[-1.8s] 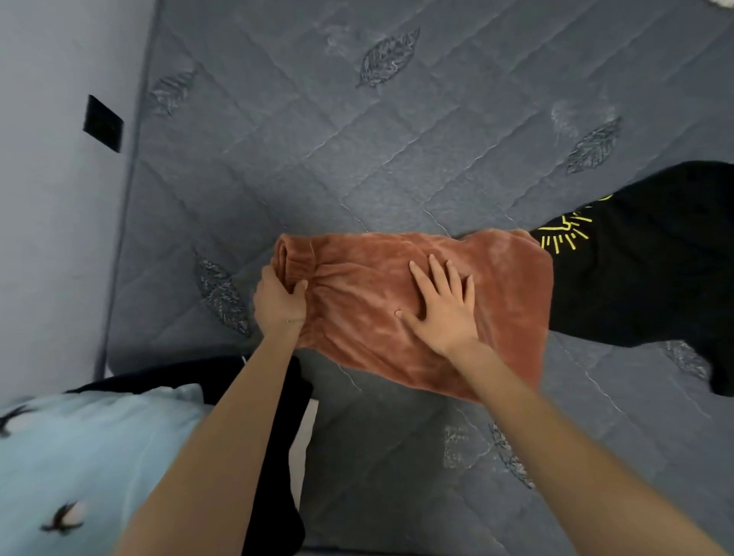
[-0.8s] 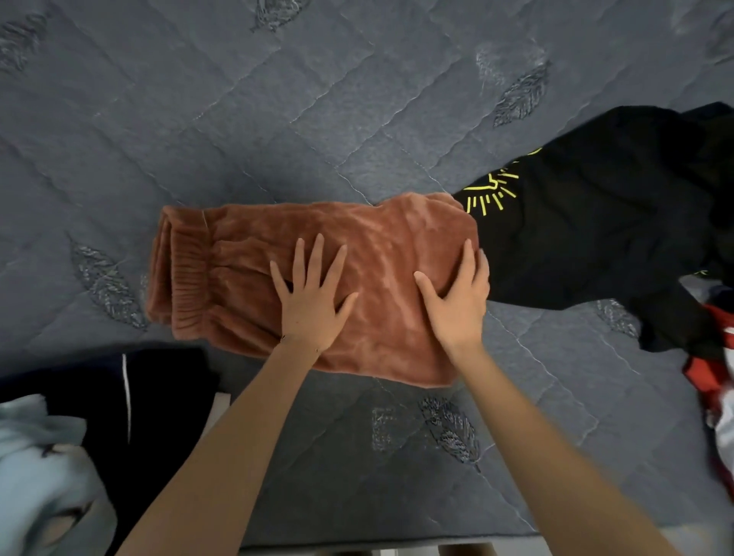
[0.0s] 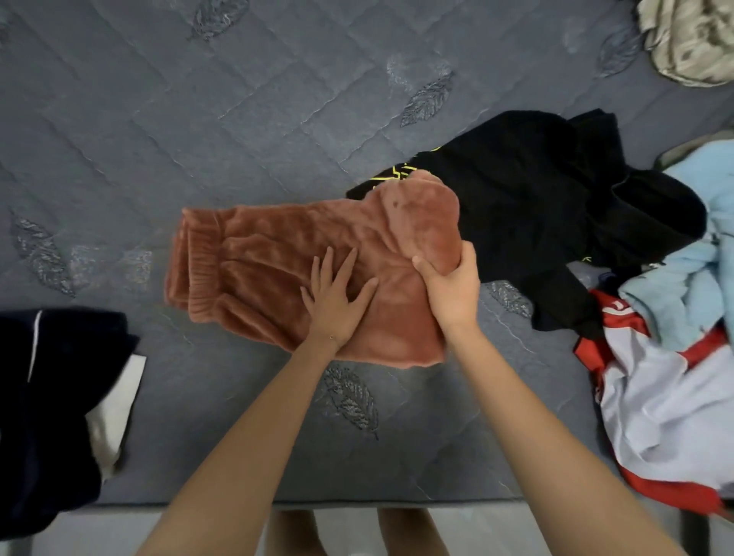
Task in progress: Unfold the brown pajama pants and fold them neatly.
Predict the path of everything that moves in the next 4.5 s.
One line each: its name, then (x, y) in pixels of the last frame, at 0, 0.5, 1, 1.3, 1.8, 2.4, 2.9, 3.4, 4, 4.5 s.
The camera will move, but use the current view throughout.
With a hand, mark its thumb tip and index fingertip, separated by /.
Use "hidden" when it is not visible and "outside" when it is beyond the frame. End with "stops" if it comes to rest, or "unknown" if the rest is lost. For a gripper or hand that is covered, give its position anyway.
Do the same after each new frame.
brown fleece pajama pants: (327, 275) (300, 268) (261, 257) (253, 261) (263, 267) (285, 281) (283, 286) (286, 276) (291, 280) (277, 298)
left hand: (376, 279)/(357, 248) (291, 237)/(303, 248) (193, 262)/(177, 251) (179, 270)/(169, 221) (232, 278)/(193, 234) (227, 241)/(202, 221) (192, 275)/(170, 282) (177, 310)/(177, 330) (194, 278)/(204, 282) (183, 307)/(208, 301)
right hand: (415, 258)/(439, 248) (308, 239)/(320, 224) (251, 272)/(275, 225) (240, 263)/(256, 228) (249, 228)/(275, 189) (279, 274)/(307, 260) (301, 294)/(339, 306) (339, 307)/(335, 326) (294, 281)/(341, 267) (276, 308)/(297, 305)

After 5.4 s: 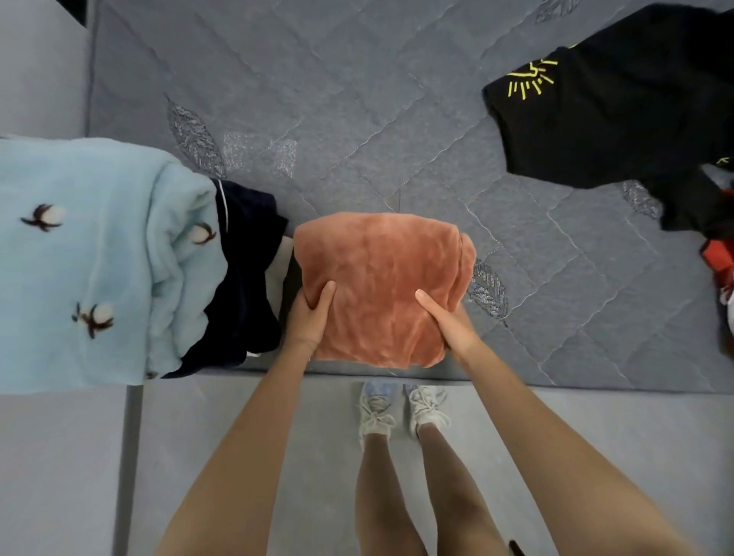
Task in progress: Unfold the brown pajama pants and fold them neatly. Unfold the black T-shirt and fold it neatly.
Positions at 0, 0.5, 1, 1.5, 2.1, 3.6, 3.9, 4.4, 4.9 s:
brown fleece pajama pants: (382, 289) (379, 285) (365, 290) stops
black shorts with yellow print: (631, 109) (631, 109) (631, 109) (631, 109) (631, 109) (652, 111) outside outside outside
left hand: (333, 281)/(327, 281) (379, 282)/(324, 243) (656, 285)/(607, 210) outside outside outside outside outside unknown
right hand: (414, 293)/(422, 284) (458, 297)/(498, 267) outside outside outside outside outside outside outside

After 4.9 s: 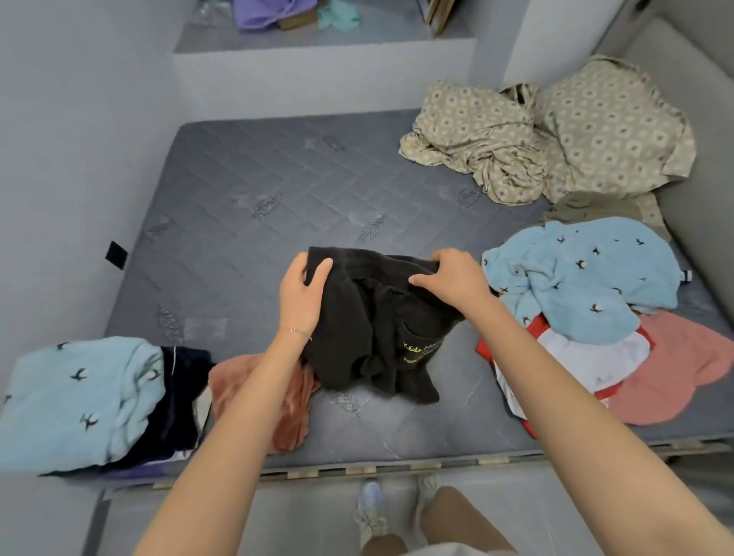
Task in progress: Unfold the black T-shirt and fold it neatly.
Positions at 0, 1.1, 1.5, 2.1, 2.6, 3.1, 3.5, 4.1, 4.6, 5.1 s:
black shorts with yellow print: (376, 319) (355, 343) (352, 326) (353, 240) (360, 270) (359, 290) (357, 307) (403, 337) (406, 345) (401, 344)
left hand: (328, 262)/(328, 274) (279, 298)/(280, 301) (271, 277)/(272, 284) (257, 192)/(251, 202) (339, 232)/(332, 236) (374, 295)/(378, 289) (315, 256)/(319, 247) (409, 314)/(406, 298) (394, 342)/(386, 323) (338, 336)/(322, 323)
right hand: (410, 276)/(438, 279) (427, 324)/(444, 328) (429, 283)/(439, 288) (461, 183)/(466, 198) (377, 237)/(375, 242) (373, 257)/(365, 269) (370, 280)/(364, 283) (454, 329)/(457, 327) (457, 338)/(469, 320) (387, 347)/(389, 320)

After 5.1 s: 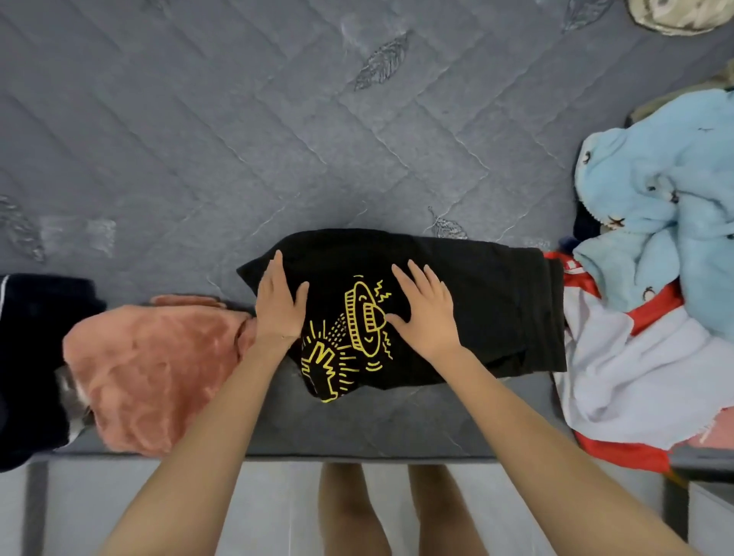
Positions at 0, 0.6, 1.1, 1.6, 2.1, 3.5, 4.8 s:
black shorts with yellow print: (413, 310) (400, 307) (408, 308) (425, 307) (406, 305) (406, 288) (406, 292)
left hand: (304, 281)/(276, 253) (300, 284)/(299, 286) (323, 316)/(315, 303) (401, 282)/(405, 283) (306, 294)/(276, 269) (307, 256)/(302, 245) (325, 341)/(295, 315)
right hand: (388, 311)/(398, 263) (320, 320)/(334, 264) (352, 287)/(367, 291) (376, 329)/(403, 280) (427, 290)/(458, 245) (332, 237)/(342, 205) (348, 323)/(353, 289)

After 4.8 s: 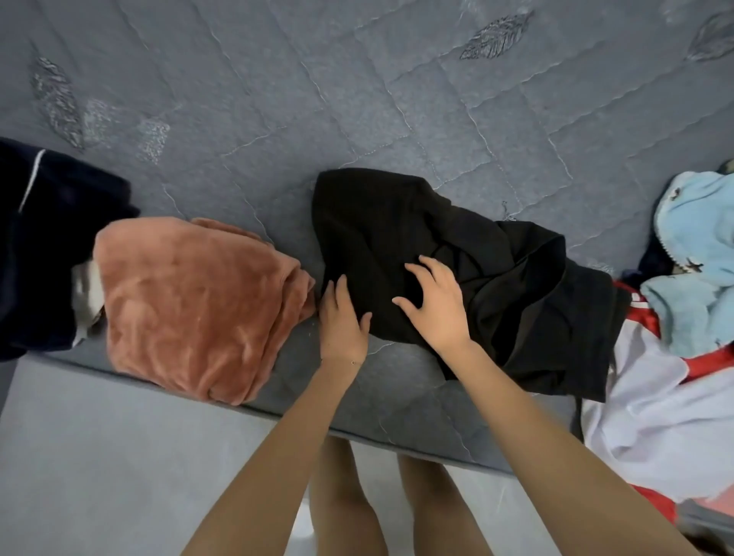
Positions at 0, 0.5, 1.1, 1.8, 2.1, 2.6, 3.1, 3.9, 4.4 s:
black shorts with yellow print: (464, 281) (466, 284) (470, 283) (463, 289) (459, 292) (453, 290) (458, 290) (463, 282) (461, 278)
left hand: (366, 310)/(340, 276) (350, 313)/(349, 317) (366, 319)/(363, 296) (476, 299)/(472, 259) (503, 292)/(485, 266) (506, 320)/(479, 289) (464, 296)/(464, 298) (315, 269)/(309, 263) (319, 264)/(311, 251)
right hand: (396, 297)/(409, 264) (409, 313)/(417, 276) (427, 311)/(436, 272) (527, 291)/(573, 266) (530, 298)/(534, 286) (514, 282)/(532, 283) (520, 222)/(528, 242) (375, 197)/(374, 183) (360, 164)/(366, 178)

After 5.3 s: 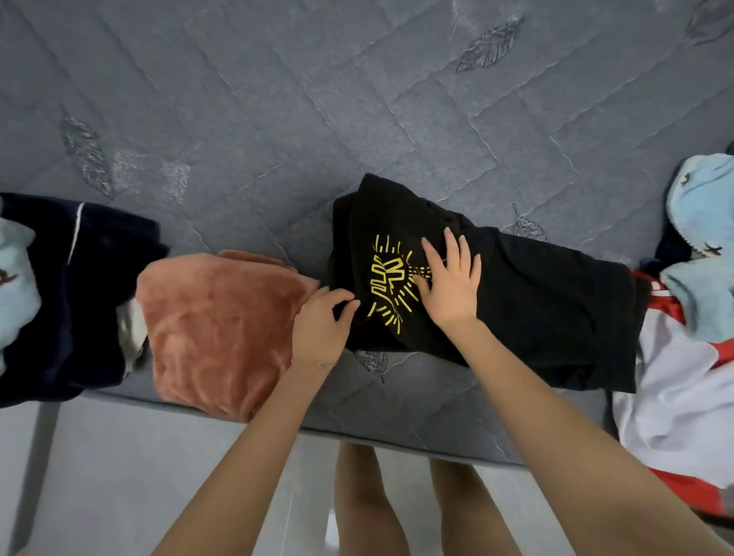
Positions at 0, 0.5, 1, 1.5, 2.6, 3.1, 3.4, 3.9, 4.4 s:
black shorts with yellow print: (482, 292) (482, 295) (489, 300) (489, 300) (468, 297) (585, 290) (526, 284) (472, 279) (443, 277)
left hand: (354, 298)/(354, 298) (332, 338)/(320, 329) (390, 310)/(378, 280) (493, 301)/(492, 257) (555, 324)/(554, 288) (719, 277)/(700, 274) (623, 254)/(586, 256) (472, 258)/(463, 242) (426, 285)/(418, 245)
right hand: (419, 274)/(427, 237) (417, 288)/(421, 248) (444, 290)/(461, 245) (564, 321)/(593, 279) (589, 315)/(620, 302) (715, 281)/outside (612, 280)/(634, 251) (526, 292)/(551, 255) (468, 313)/(493, 269)

